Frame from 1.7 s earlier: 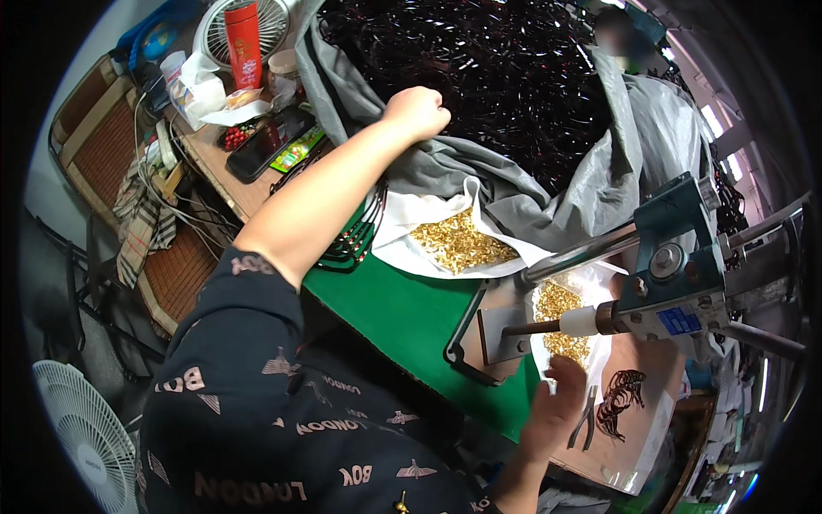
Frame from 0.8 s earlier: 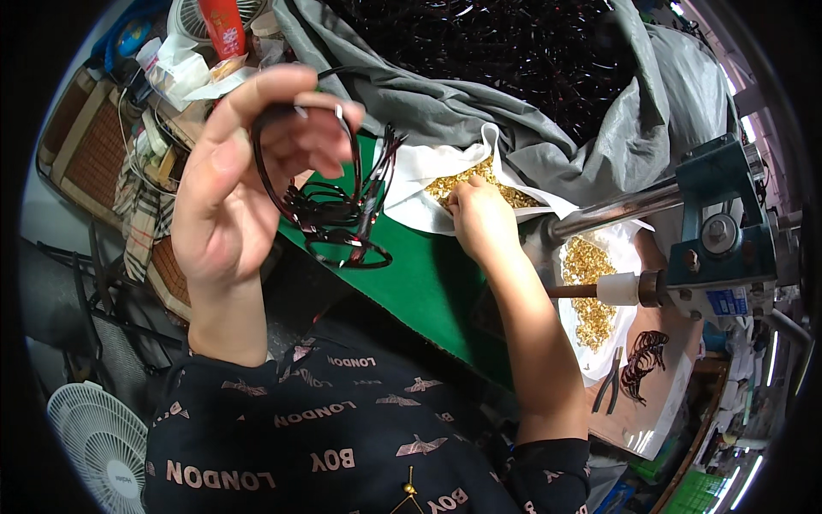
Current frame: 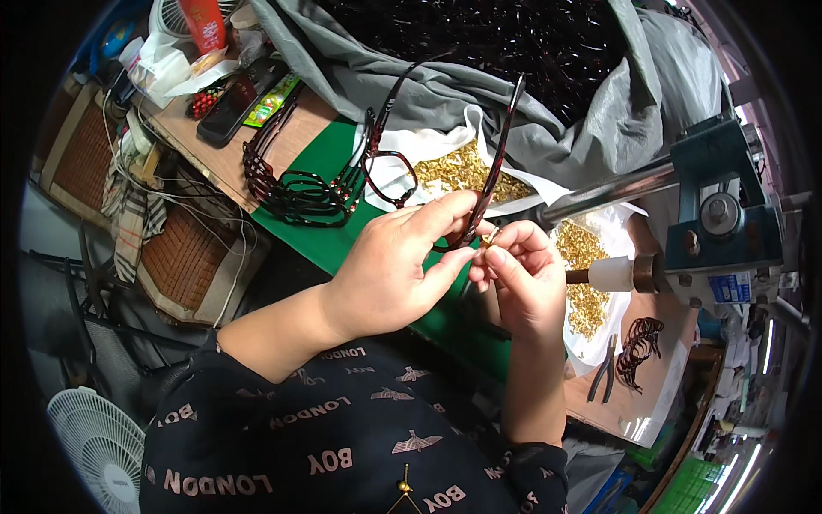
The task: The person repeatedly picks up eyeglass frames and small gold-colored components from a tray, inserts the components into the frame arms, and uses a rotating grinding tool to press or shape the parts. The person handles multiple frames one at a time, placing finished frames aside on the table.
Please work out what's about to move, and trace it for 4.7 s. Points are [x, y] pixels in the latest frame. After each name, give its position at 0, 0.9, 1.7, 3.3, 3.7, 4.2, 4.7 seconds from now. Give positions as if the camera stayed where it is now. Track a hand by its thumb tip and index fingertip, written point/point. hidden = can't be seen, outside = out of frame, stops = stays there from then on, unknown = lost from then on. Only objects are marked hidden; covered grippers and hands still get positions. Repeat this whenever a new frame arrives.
dark tortoiseshell eyeglass frame: [430, 199] [430, 184] [467, 209] [541, 271] [428, 250] [410, 261] [481, 298]
small gold component: [485, 239] [478, 213] [505, 239] hidden hidden hidden hidden
left hand: [462, 252]/[473, 196] [461, 224]/[479, 169] [498, 248]/[519, 189] [541, 232]/[560, 195] [422, 196]/[418, 149] [449, 297]/[475, 241] [499, 347]/[530, 272]
right hand: [490, 248]/[491, 238] [485, 217]/[490, 204] [508, 267]/[517, 247] [763, 395]/[774, 361] [560, 270]/[566, 269] [564, 277]/[567, 276] [512, 348]/[523, 339]

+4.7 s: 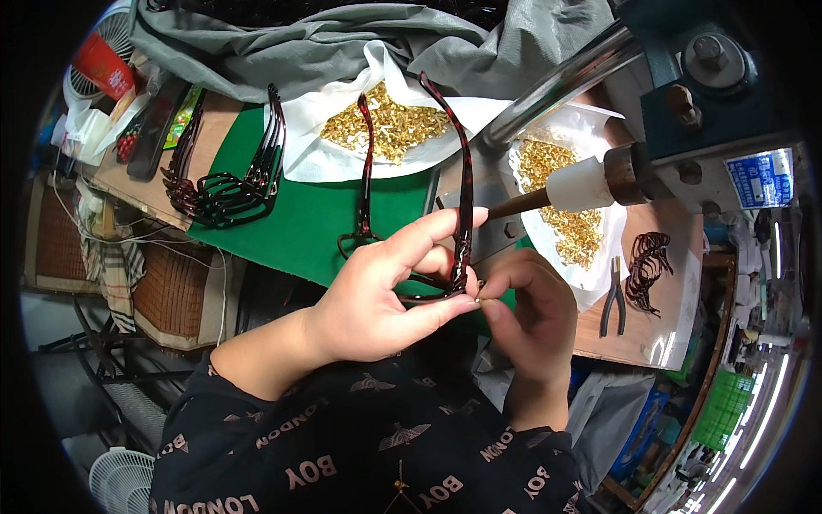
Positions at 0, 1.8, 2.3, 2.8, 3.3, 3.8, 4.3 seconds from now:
dark tortoiseshell eyeglass frame: [411, 257] [520, 194] [265, 234] [257, 198] hidden hidden hidden
stack of dark eyeglass frames: [221, 193] [221, 193] [221, 193] [221, 193] [254, 278] [648, 400] [651, 277]
left hand: [459, 308]/[475, 208] [602, 239]/[599, 163] [304, 262]/[277, 246] [289, 239]/[269, 221] [270, 298]/[280, 218] [476, 339]/[528, 309] [335, 233]/[368, 198]

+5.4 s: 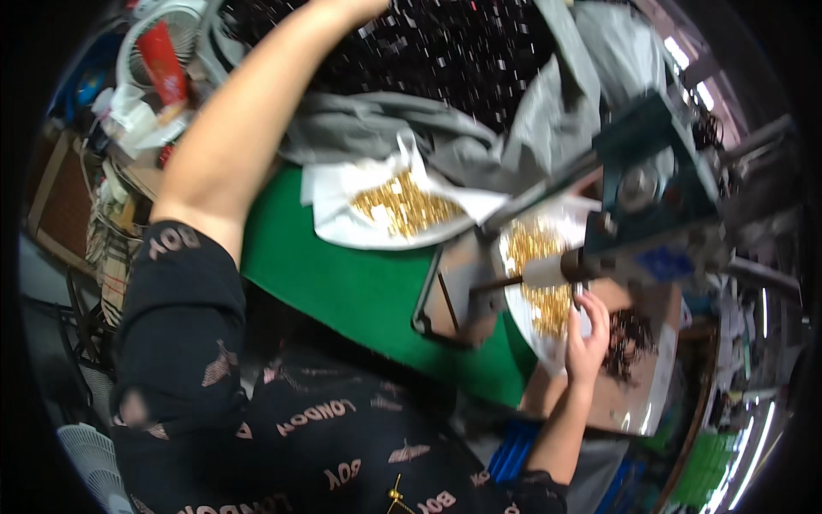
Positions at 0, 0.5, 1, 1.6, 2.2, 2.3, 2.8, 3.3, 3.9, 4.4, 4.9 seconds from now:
dark tortoiseshell eyeglass frame: hidden [239, 188] [289, 208] [326, 224] [336, 230] [342, 238] [368, 260] [394, 265] [528, 280] [555, 266] [500, 259]
small gold component: hidden hidden hidden hidden hidden [412, 238] [402, 280] [416, 298] [543, 316] hidden hidden
left hand: outside [217, 68]/[247, 30] [303, 246]/[281, 154] [355, 261]/[362, 216] [370, 264]/[377, 213] [379, 267]/[386, 216] [400, 300]/[414, 240] [409, 306]/[432, 255] [539, 322]/[543, 234] [571, 302]/[573, 223] [504, 264]/[516, 199]
right hand: [575, 312]/[580, 300] [399, 225]/[401, 212] [401, 228]/[407, 224] [410, 228]/[422, 220] [413, 223]/[413, 220] [418, 236]/[414, 233] [411, 281]/[409, 268] [421, 298]/[420, 286] [540, 336]/[540, 305] unknown

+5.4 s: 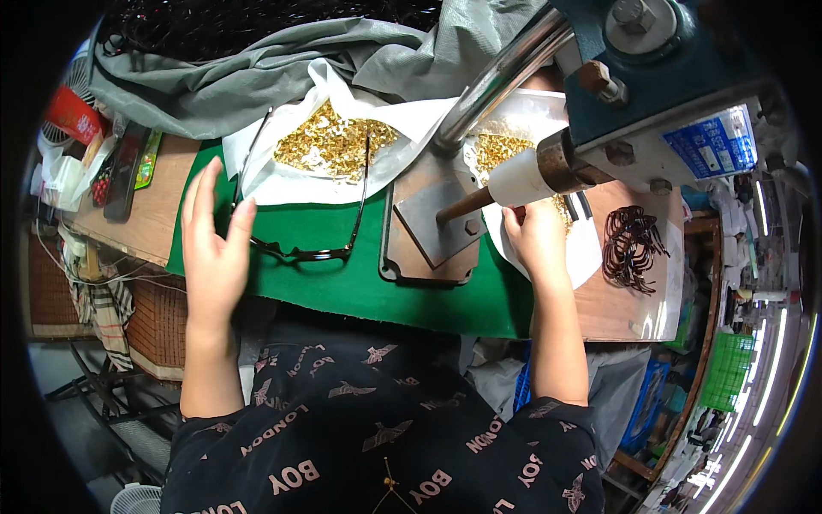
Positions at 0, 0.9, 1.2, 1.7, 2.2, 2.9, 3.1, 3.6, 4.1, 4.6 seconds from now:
dark tortoiseshell eyeglass frame: [298, 248] [372, 272] [380, 275] [462, 249] [492, 184] [190, 237] stops
dark tortoiseshell eyeglass frame: hidden hidden hidden hidden hidden hidden hidden [188, 196] [175, 208] [323, 247]
left hand: [250, 201]/[228, 160] [412, 323]/[426, 246] [420, 329]/[431, 253] [494, 289]/[492, 179] [530, 228]/[522, 139] [227, 87]/[218, 52] outside unknown
right hand: [511, 212]/[517, 212] [434, 307]/[441, 296] [437, 305]/[449, 293] [504, 250]/[506, 235] unknown

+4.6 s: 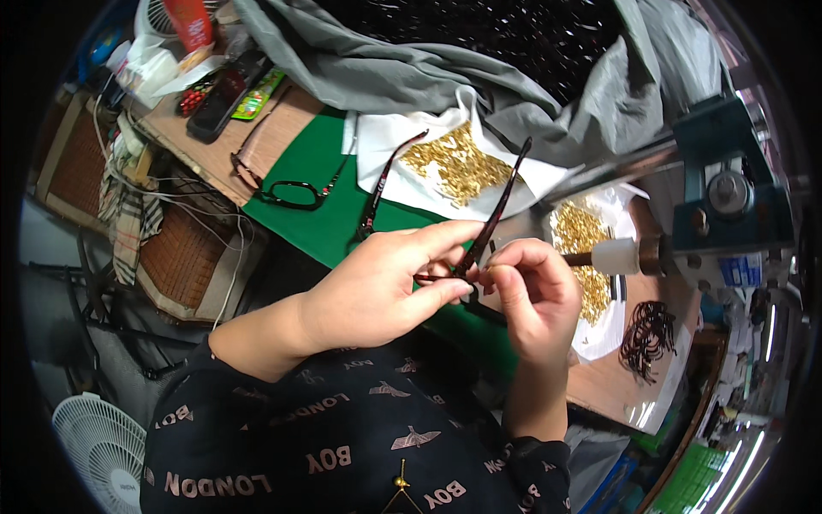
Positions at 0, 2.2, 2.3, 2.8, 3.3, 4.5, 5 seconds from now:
dark tortoiseshell eyeglass frame: [421, 251] [401, 254] [401, 254] [416, 257] [477, 286] [502, 285] [598, 264]
small gold component: hidden hidden hidden [575, 279] [536, 334] hidden hidden
left hand: [455, 288]/[483, 225] [376, 176]/[375, 145] [432, 223]/[436, 157] [453, 314]/[478, 278] [489, 341]/[527, 263] [515, 341]/[560, 263] [611, 291]/[626, 219]
right hand: [490, 266]/[494, 257] [566, 265]/[574, 266] [567, 265]/[577, 269] [580, 281]/[584, 281] [539, 331]/[542, 322] [530, 313]/[531, 311] unknown

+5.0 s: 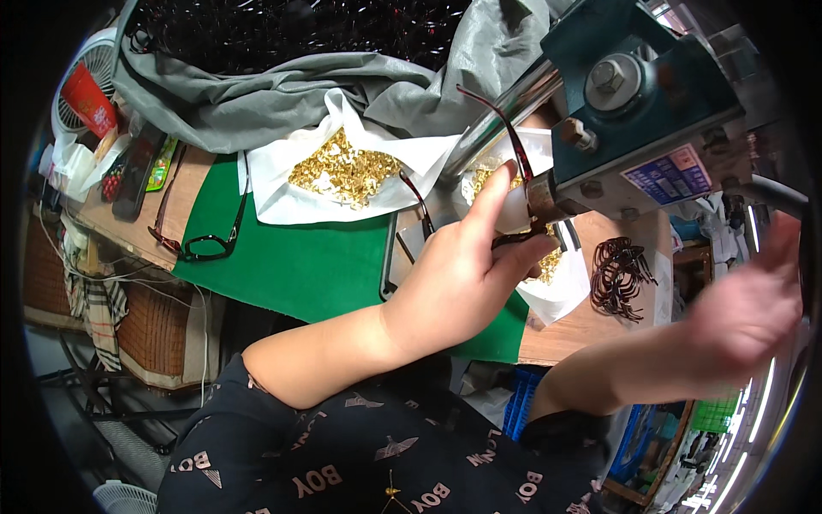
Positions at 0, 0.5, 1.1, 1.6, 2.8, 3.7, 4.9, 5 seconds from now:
dark tortoiseshell eyeglass frame: [482, 225] [397, 255] [252, 243] [192, 238] stops
dark tortoiseshell eyeglass frame: hidden hidden hidden [248, 59] [158, 282] [331, 267] [398, 262] [429, 259]
metal hand press lever: [776, 195] [770, 204] [764, 181] stops
small gold component: hidden hidden hidden hidden hidden [378, 286] [442, 286] [447, 286]
left hand: [524, 246]/[516, 162] [476, 279]/[435, 182] [243, 190]/[240, 166] [181, 58]/[203, 36] [153, 312]/[170, 206] [367, 297]/[379, 277] [405, 292]/[407, 197] [446, 301]/[433, 184]

